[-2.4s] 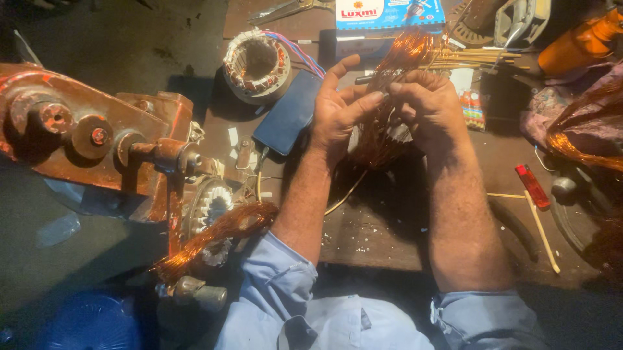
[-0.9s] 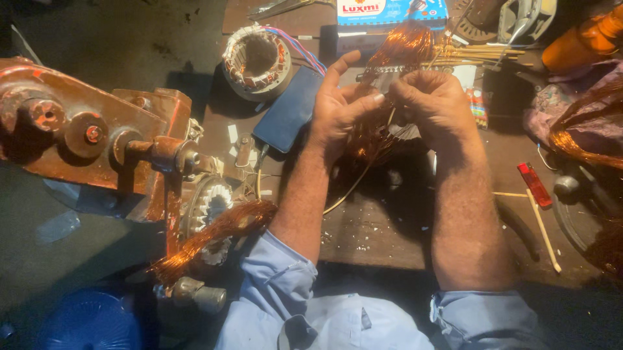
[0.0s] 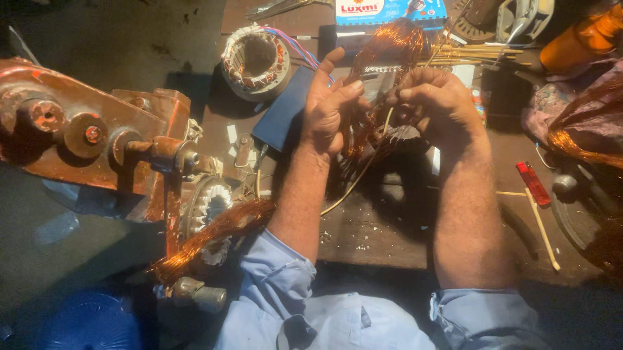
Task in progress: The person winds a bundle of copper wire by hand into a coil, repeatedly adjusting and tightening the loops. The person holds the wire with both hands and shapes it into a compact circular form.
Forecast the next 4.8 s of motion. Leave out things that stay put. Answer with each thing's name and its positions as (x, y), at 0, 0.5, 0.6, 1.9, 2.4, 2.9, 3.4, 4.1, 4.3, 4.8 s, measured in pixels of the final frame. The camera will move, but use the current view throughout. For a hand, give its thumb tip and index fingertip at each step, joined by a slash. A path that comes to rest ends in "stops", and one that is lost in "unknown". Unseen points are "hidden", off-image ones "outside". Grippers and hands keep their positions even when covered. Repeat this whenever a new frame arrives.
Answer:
left hand: (358, 86)/(342, 49) (356, 84)/(339, 49) (355, 83)/(337, 46) (360, 85)/(344, 44) (372, 95)/(352, 48) (376, 100)/(356, 50) (370, 93)/(350, 49) (361, 88)/(346, 49) stops
right hand: (408, 91)/(405, 89) (389, 109)/(387, 98) (380, 116)/(381, 97) (392, 92)/(387, 94) (393, 86)/(393, 82) (393, 87)/(396, 86) (390, 94)/(391, 90) (395, 96)/(392, 94) (401, 92)/(398, 92) (396, 79)/(393, 74)

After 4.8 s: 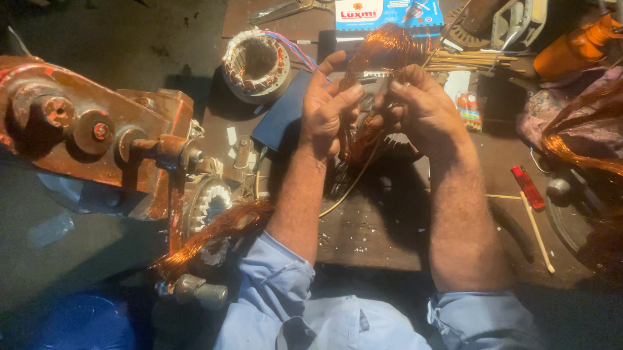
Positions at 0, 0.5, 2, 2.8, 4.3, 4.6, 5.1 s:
right hand: (394, 84)/(391, 78) (392, 83)/(393, 77) (402, 101)/(401, 100) (404, 84)/(402, 80) (414, 80)/(408, 71) (416, 77)/(399, 71) (411, 82)/(401, 77)

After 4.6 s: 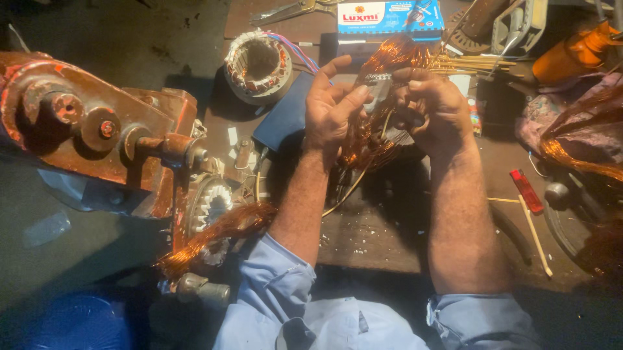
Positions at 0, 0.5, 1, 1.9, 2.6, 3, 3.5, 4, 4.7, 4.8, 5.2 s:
right hand: (417, 80)/(400, 74) (412, 85)/(402, 80) (433, 56)/(415, 80) (415, 78)/(411, 82) (399, 81)/(396, 84) (403, 79)/(402, 76) (409, 85)/(408, 75) (418, 65)/(406, 73) (376, 114)/(377, 111) (381, 108)/(381, 106) (405, 97)/(398, 88)

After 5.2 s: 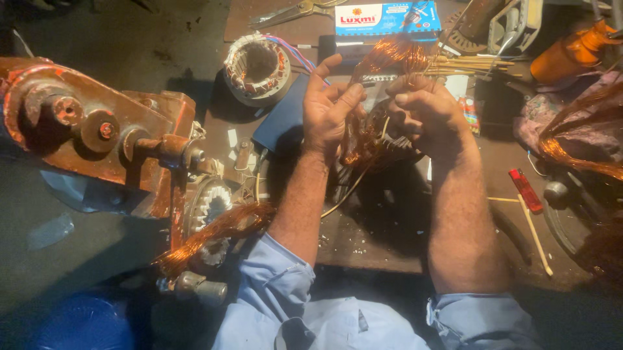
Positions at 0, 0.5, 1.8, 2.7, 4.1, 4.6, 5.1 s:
left hand: (359, 86)/(339, 55) (360, 86)/(339, 53) (363, 91)/(344, 55) (374, 108)/(352, 57) (363, 102)/(350, 58) (369, 103)/(356, 57) (361, 98)/(349, 57)
right hand: (403, 97)/(396, 89) (405, 80)/(397, 86) (408, 79)/(400, 82) (394, 97)/(389, 92) (402, 102)/(392, 93) (394, 94)/(389, 92) (390, 98)/(385, 94)

